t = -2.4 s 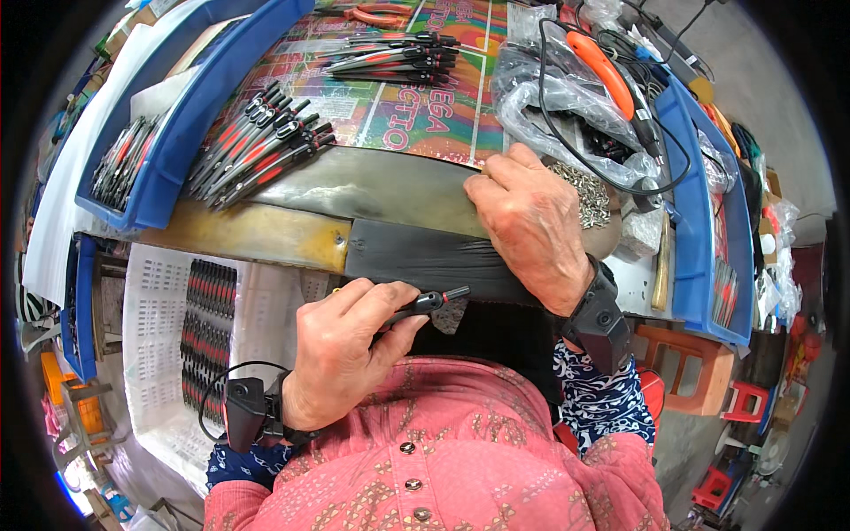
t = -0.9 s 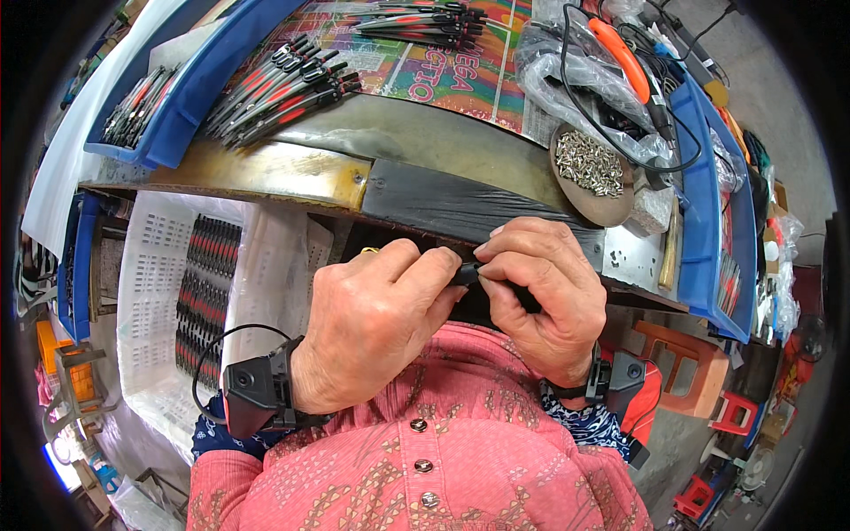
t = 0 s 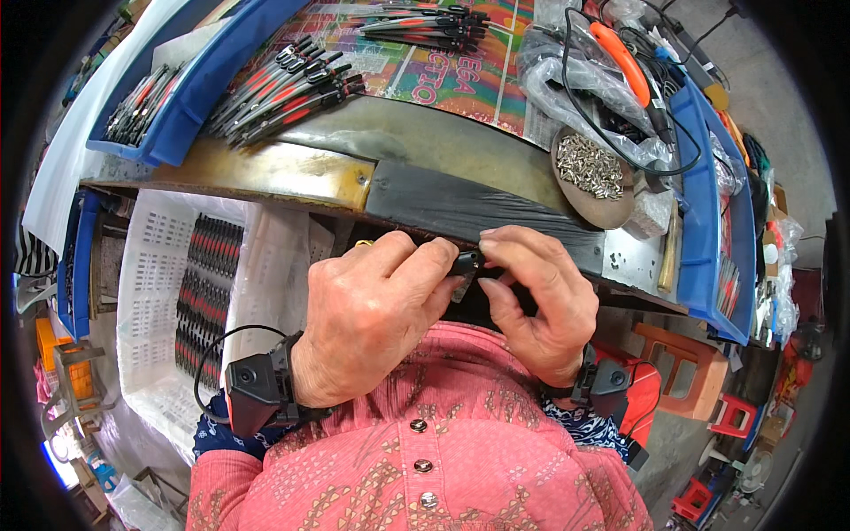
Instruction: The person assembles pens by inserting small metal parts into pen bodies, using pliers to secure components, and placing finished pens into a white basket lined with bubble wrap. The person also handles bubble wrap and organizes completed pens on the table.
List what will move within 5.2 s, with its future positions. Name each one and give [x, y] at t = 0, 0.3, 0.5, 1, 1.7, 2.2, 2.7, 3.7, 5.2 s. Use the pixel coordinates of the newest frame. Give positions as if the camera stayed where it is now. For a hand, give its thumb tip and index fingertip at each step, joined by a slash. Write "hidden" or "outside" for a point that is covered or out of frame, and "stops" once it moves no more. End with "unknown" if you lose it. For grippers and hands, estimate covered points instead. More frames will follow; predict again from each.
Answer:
black and red pen-like compass: [464, 263] [471, 270] [469, 273] [483, 260] [469, 257] [469, 270] [478, 286] [480, 289] [473, 282]
left hand: [444, 283]/[448, 252] [441, 286]/[453, 254] [445, 289]/[457, 258] [463, 276]/[474, 246] [458, 273]/[461, 246] [458, 288]/[462, 259] [460, 302]/[466, 274] [459, 306]/[465, 279] [453, 298]/[461, 269]
right hand: [485, 275]/[492, 240] [489, 265]/[472, 251] [478, 270]/[468, 257] [562, 237]/[574, 216] [567, 215]/[582, 196] [574, 219]/[581, 214] [496, 281]/[512, 269] [501, 283]/[513, 273] [483, 272]/[478, 271]

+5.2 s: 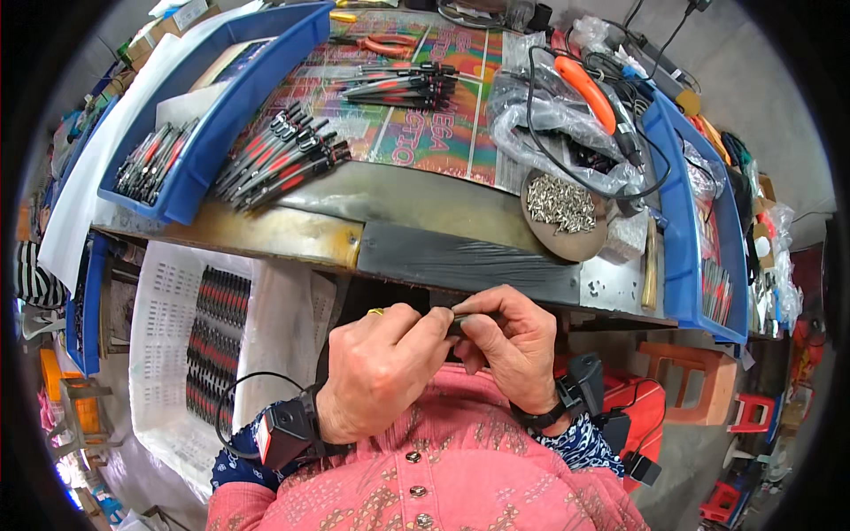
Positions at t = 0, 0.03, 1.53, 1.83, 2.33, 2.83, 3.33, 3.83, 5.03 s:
black and red pen-like compass: [457, 324] [458, 325] [454, 305] [400, 188] [414, 118] [439, 119] [406, 117] stops
white foam wrap sheet: [82, 179] [82, 179] [82, 179] [82, 179] [82, 179] [82, 179] [82, 179] [84, 151] [140, 223]
left hand: [440, 339]/[443, 313] [441, 339]/[442, 314] [441, 323]/[443, 298] [393, 205]/[386, 182] [397, 116]/[405, 109] [417, 119]/[419, 114] [81, 188]/[68, 159] [68, 246]/[61, 246] [150, 385]/[151, 371]
right hand: [464, 314]/[460, 314] [465, 314]/[460, 313] [461, 303]/[458, 284] [494, 285]/[499, 250] [494, 293]/[493, 274] [501, 292]/[499, 281] [505, 291]/[497, 275] [455, 296]/[450, 285] [194, 237]/[196, 236]

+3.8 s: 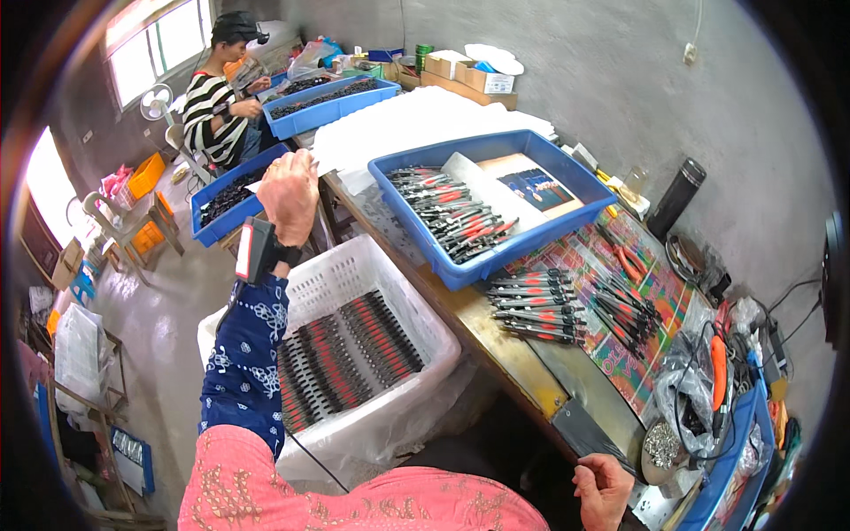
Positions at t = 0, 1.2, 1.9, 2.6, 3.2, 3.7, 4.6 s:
white foam wrap sheet: [398, 126] [418, 246] [408, 287] [327, 343] [324, 344] [336, 347] [343, 373]
left hand: [312, 166]/[308, 159] [316, 354]/[311, 337] [279, 356]/[281, 341] [232, 372]/[233, 366] [245, 391]/[244, 391] [259, 402]/[258, 402] [373, 344]/[359, 321]
right hand: [581, 466]/[583, 458] [472, 313]/[466, 309] [564, 316]/[568, 299] [437, 369]/[440, 363] [423, 346]/[431, 337] [416, 354]/[422, 349] [410, 370]/[419, 355]

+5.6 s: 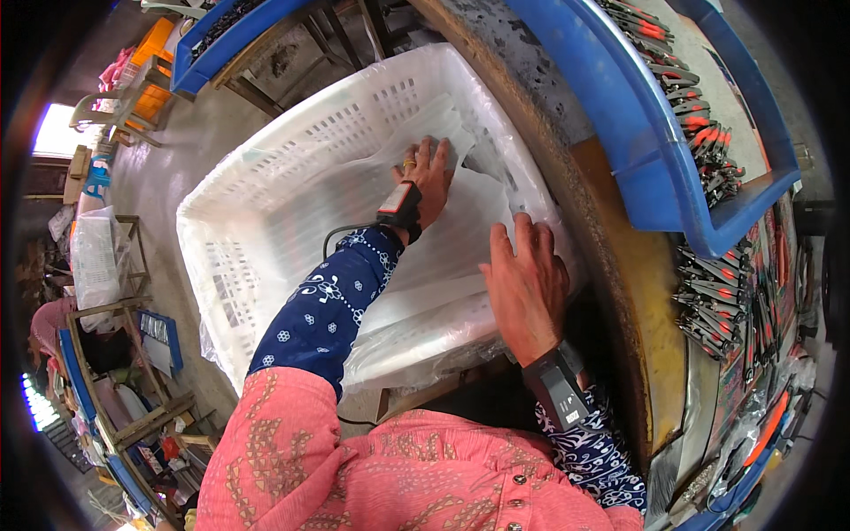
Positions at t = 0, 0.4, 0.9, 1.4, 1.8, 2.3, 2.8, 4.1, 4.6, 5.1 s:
white foam wrap sheet: [432, 252] [419, 254] [414, 256] [418, 254] [368, 227] [372, 227] [375, 227] [357, 221] [382, 236] [385, 233]
left hand: [449, 176]/[445, 144] [445, 188]/[441, 151] [458, 166]/[445, 132] [465, 175]/[449, 133] [468, 219]/[449, 177] [486, 270]/[482, 210] [494, 254]/[479, 195] [430, 236]/[409, 189] [312, 229]/[274, 219] [311, 229]/[278, 215]
right hand: [494, 266]/[505, 227] [491, 276]/[506, 252] [480, 302]/[503, 272] [482, 306]/[497, 277] [480, 307]/[500, 289] [482, 307]/[499, 285] [484, 301]/[501, 288] [497, 295]/[506, 286] stops

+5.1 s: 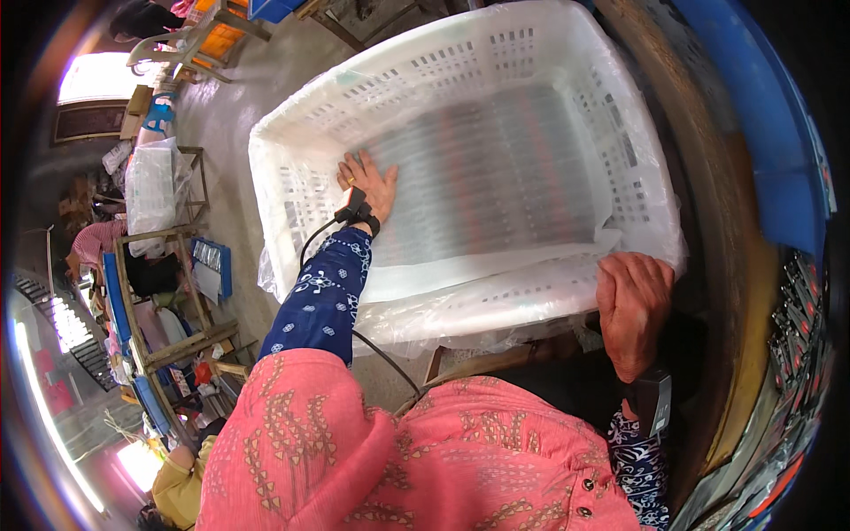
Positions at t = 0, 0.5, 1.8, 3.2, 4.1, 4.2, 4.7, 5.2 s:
white foam wrap sheet: [471, 186] [468, 188] [471, 189] [475, 179] [508, 196] stops
left hand: [394, 170]/[360, 152] [388, 161]/[354, 145] [389, 286]/[379, 222] [459, 237]/[438, 172] unknown
right hand: [600, 273]/[609, 262] [600, 273]/[608, 268] [599, 274]/[607, 265] [589, 271]/[602, 270] [619, 392]/[642, 386] [628, 403]/[650, 400] [667, 465]/[690, 468] [665, 499]/[681, 503]

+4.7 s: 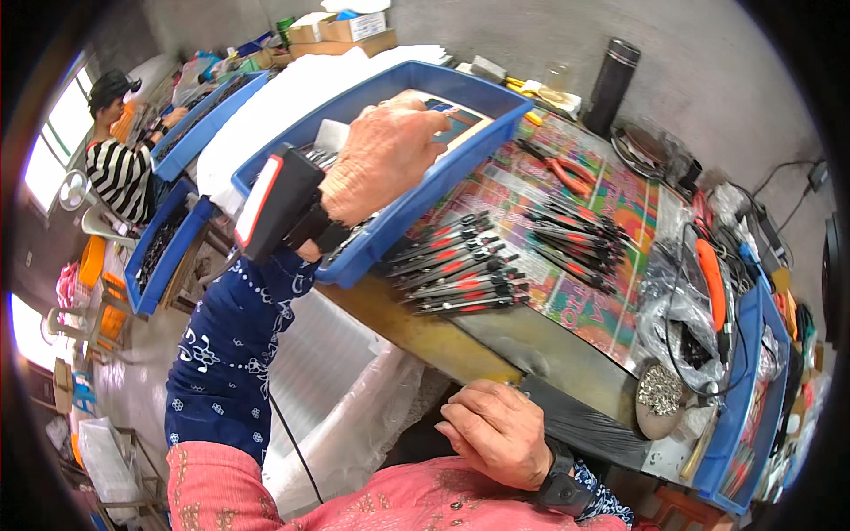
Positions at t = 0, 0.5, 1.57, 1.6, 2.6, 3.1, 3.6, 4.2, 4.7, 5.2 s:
orange-handled pliers: [563, 170] [561, 169] [262, 99] [263, 103] [282, 122] hidden hidden hidden hidden hidden
bunch of gray and red pen-like compasses: [454, 268] [454, 268] [454, 268] [454, 268] [454, 268] [454, 268] [454, 268] [469, 262] [476, 266] [505, 273]
left hand: [437, 146]/[441, 126] [531, 162]/[540, 151] [265, 110]/[257, 110] [261, 117]/[254, 118] [272, 129]/[276, 120] [283, 138]/[294, 126] [474, 289]/[461, 219] [478, 279]/[459, 214] [486, 296]/[464, 228] [524, 301]/[493, 230]
right hand: [445, 427]/[451, 413] [517, 445]/[530, 434] [534, 428]/[536, 423] [535, 427]/[537, 422] [537, 413]/[543, 413] [524, 424]/[535, 422] [517, 426]/[528, 422] stops

